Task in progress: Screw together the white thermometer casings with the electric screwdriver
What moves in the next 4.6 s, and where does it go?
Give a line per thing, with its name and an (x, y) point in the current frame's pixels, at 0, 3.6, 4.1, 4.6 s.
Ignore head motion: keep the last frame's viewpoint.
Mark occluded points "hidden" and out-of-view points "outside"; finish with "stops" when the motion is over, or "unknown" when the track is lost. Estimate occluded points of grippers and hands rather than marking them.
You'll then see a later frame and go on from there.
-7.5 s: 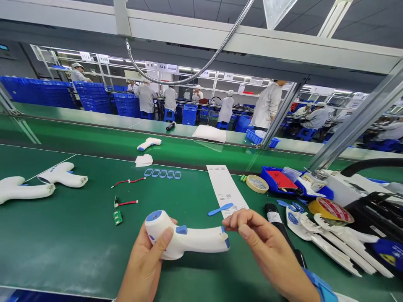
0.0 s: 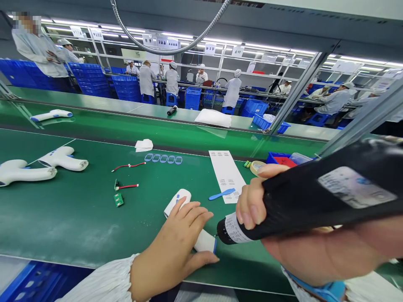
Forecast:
white and blue thermometer casing: (189, 221) (135, 129) stops
white and blue thermometer casing: hidden hidden outside (194, 230)

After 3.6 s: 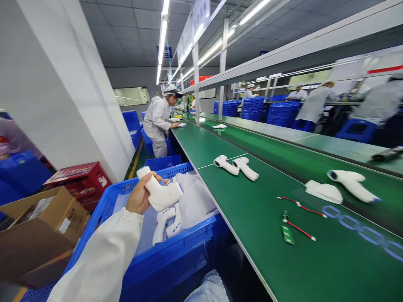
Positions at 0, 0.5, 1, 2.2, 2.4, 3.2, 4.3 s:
white and blue thermometer casing: (160, 193) (241, 270) outside outside outside outside hidden

